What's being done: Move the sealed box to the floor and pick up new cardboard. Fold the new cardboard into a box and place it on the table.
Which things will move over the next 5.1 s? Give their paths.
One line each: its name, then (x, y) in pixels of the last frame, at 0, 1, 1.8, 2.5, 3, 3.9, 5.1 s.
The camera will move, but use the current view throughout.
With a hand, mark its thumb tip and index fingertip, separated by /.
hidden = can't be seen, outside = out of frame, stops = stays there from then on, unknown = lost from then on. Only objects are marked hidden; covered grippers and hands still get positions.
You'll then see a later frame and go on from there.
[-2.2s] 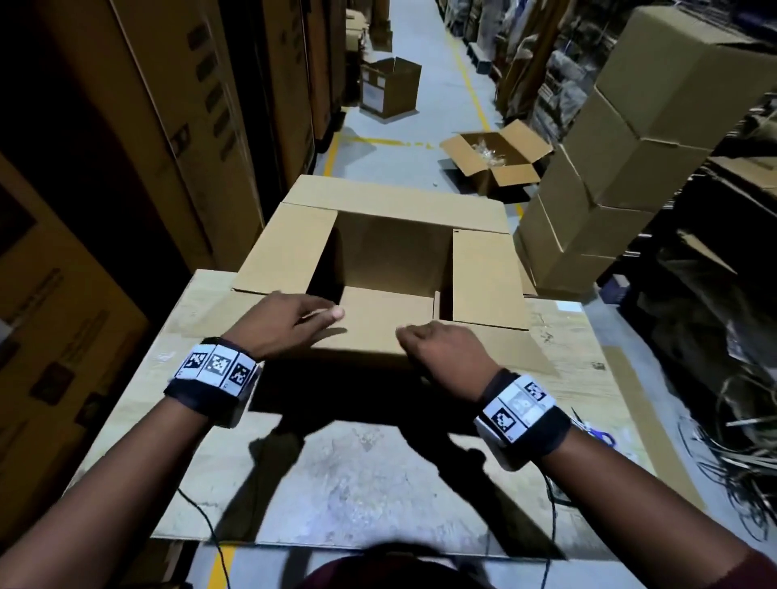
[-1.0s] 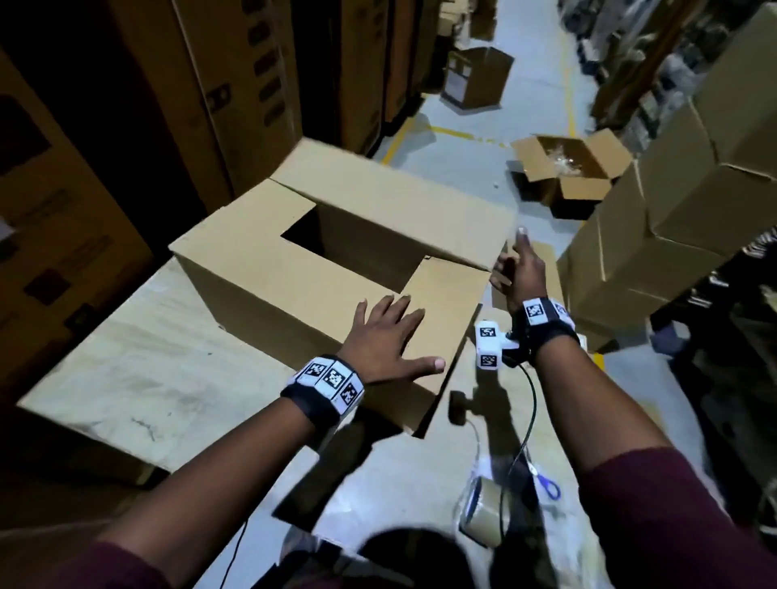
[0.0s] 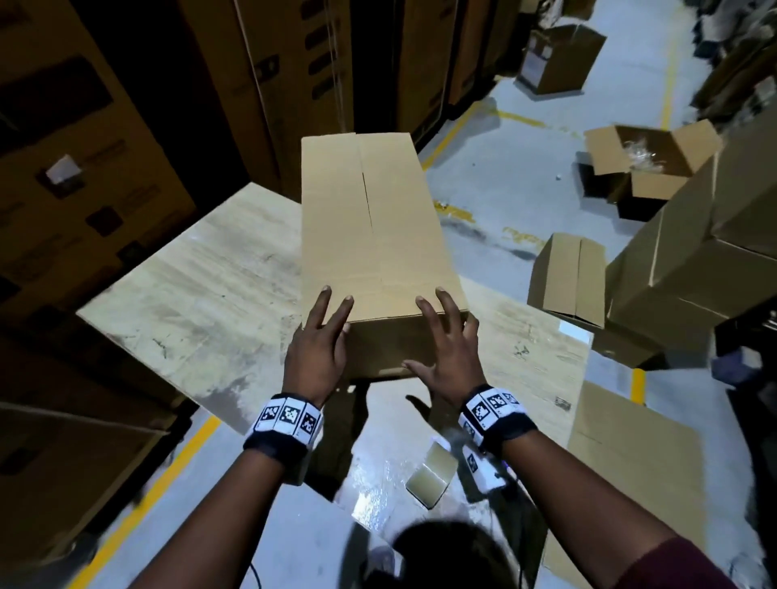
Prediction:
smaller cardboard box: (374, 255) (676, 289) (587, 260) (578, 262) (583, 255) stops
larger cardboard box: (634, 474) (634, 474) (634, 474) (634, 474) (634, 474) (640, 470) (705, 451)
left hand: (345, 331)/(351, 301) (770, 347)/outside (605, 278)/(614, 260) (585, 286)/(599, 273) (597, 308)/(599, 290) (575, 431)/(573, 416) (643, 415)/(643, 417)
right hand: (405, 365)/(419, 301) outside (629, 295)/(636, 270) (621, 309)/(624, 283) (624, 318)/(630, 296) (588, 432)/(597, 416) (699, 456)/(712, 443)

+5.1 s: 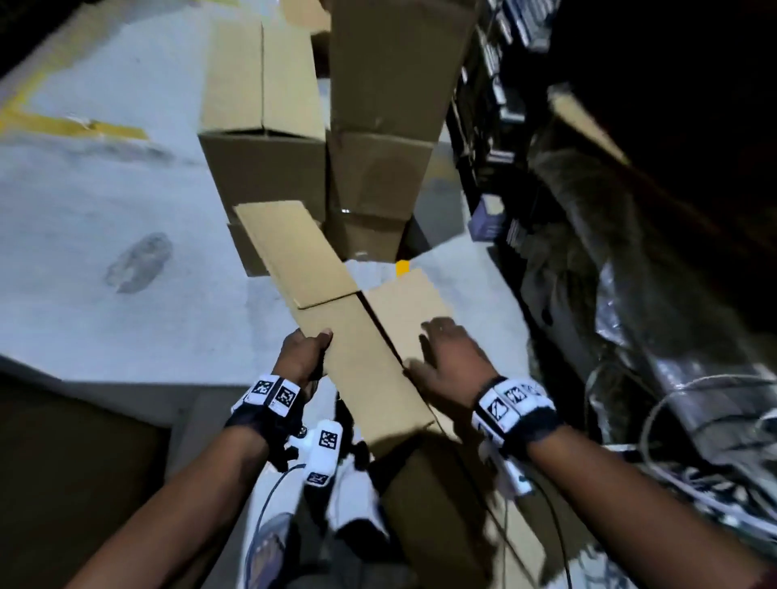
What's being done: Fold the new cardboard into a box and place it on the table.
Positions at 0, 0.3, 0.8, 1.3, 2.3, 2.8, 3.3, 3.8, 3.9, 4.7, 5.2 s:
larger cardboard box: (382, 364) (440, 231) hidden hidden hidden hidden hidden hidden hidden hidden hidden
left hand: (329, 333)/(330, 336) (208, 107)/(184, 159) unknown
right hand: (408, 364)/(428, 330) outside/(620, 308) unknown

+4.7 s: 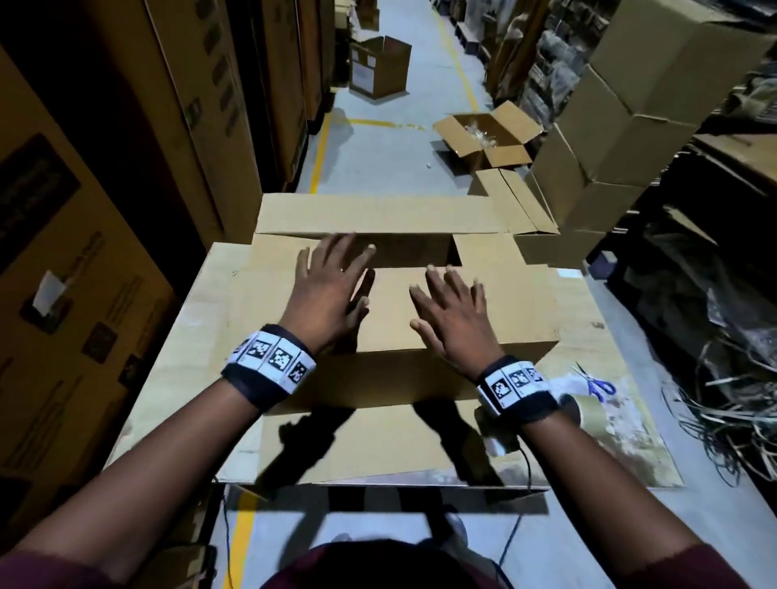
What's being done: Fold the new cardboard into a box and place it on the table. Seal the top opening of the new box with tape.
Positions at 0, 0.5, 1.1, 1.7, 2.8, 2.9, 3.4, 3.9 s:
larger cardboard box: (395, 310) (381, 306) (392, 302) (384, 307) (390, 325) stops
roll of clear tape: (585, 417) (585, 417) (585, 417) (585, 417) (585, 417) (582, 421) (600, 403) (702, 358)
left hand: (363, 301)/(369, 250) (457, 309)/(446, 284) (454, 300)/(444, 291) (487, 246)/(471, 233) (604, 322)/(613, 317) (621, 350)/(626, 347) (579, 376)/(582, 397) (648, 337)/(642, 337)
right hand: (416, 325)/(416, 292) (516, 241)/(522, 224) (532, 186)/(514, 197) (511, 292)/(498, 266) (573, 357)/(598, 345) (568, 391)/(595, 381) (599, 414)/(602, 400) (712, 375)/(711, 348)

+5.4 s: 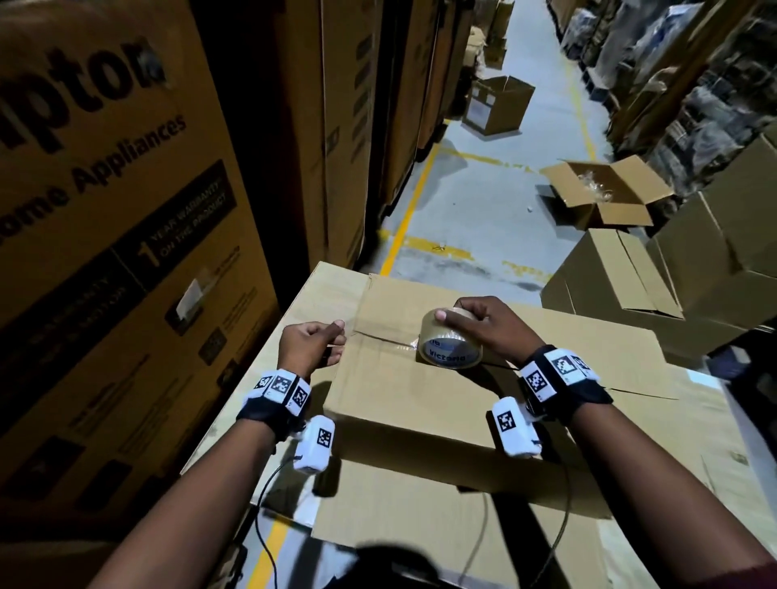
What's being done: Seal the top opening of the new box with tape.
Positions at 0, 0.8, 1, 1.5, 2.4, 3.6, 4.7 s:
roll of clear tape: (450, 338) (452, 343) (453, 344) (463, 343) (595, 360) (724, 417) (712, 425)
left hand: (342, 326)/(341, 339) (357, 341)/(354, 320) (367, 341)/(352, 319) (422, 368)/(405, 305) (450, 354)/(446, 307) (449, 362)/(447, 310) (663, 448)/(600, 377)
right hand: (438, 312)/(468, 329) (440, 318)/(467, 336) (439, 317)/(469, 335) (452, 319)/(485, 341) (583, 338)/(605, 357) (661, 377)/(708, 411) (671, 371)/(662, 385)

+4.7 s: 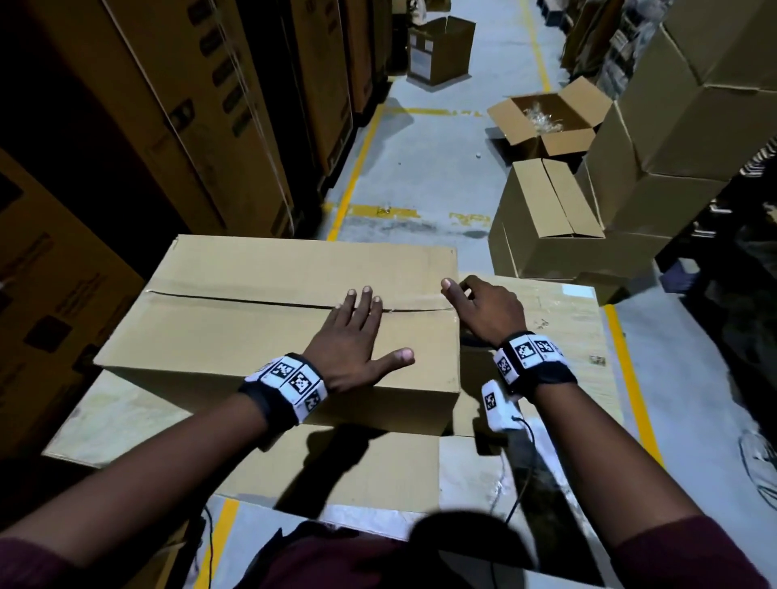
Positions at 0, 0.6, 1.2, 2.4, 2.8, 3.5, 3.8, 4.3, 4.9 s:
roll of clear tape: (474, 325) (485, 323) (472, 350) (525, 329) (536, 324) (534, 329) (534, 329) (539, 328) (544, 302)
blue-handled scissors: (568, 440) (568, 440) (568, 440) (538, 410) (495, 386) (505, 375) (507, 374) (495, 373) (495, 372)
left hand: (410, 354)/(378, 299) (476, 317)/(471, 259) (459, 317)/(439, 259) (497, 326)/(509, 316) (520, 321)/(530, 309) (509, 329)/(522, 319) (511, 328)/(524, 320) (514, 326)/(526, 319) (524, 311)/(532, 302)
right hand: (446, 281)/(462, 298) (497, 308)/(486, 309) (459, 334)/(466, 340) (532, 417)/(533, 410) (487, 381)/(475, 367) (494, 373)/(487, 361) (500, 372)/(490, 360) (491, 357)/(473, 356) (487, 363)/(472, 359)

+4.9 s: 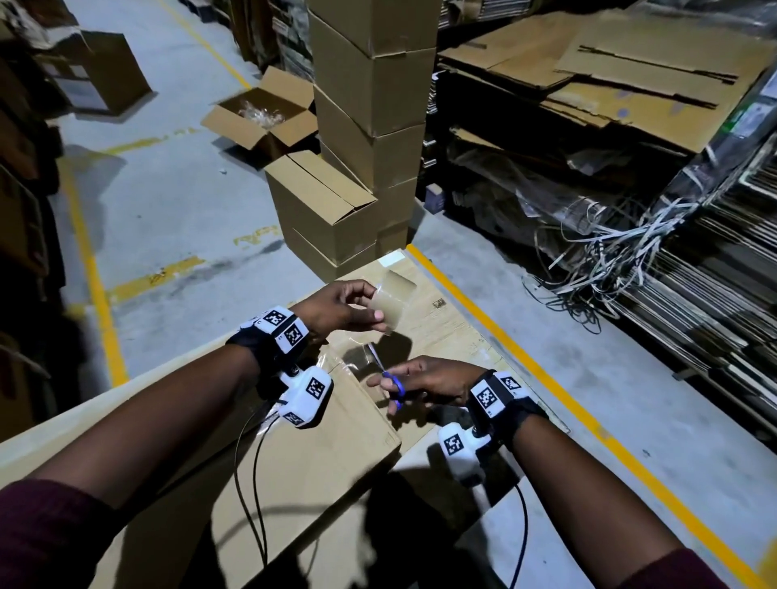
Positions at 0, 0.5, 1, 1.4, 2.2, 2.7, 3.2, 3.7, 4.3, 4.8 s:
roll of clear tape: (391, 300) (392, 295) (345, 277) (341, 291) (391, 381) (354, 368) (329, 332) (332, 333) (358, 374) (427, 461)
blue-handled scissors: (386, 374) (448, 362) (453, 371) stops
left hand: (382, 318)/(382, 305) (382, 314)/(380, 298) (333, 304)/(334, 287) (334, 316)/(331, 298) (359, 355)/(361, 356) (309, 299)/(308, 300) (285, 296)/(291, 295) (265, 312)/(275, 280) (303, 293)/(287, 318) (303, 293)/(285, 318)
right hand: (384, 383)/(369, 387) (453, 371)/(455, 371) (341, 341)/(340, 355) (339, 370)/(352, 397) (398, 417)/(395, 385) (348, 343)/(358, 361) (321, 304)/(326, 322) (320, 301)/(336, 322) (348, 342)/(371, 361) (407, 422)/(433, 444)

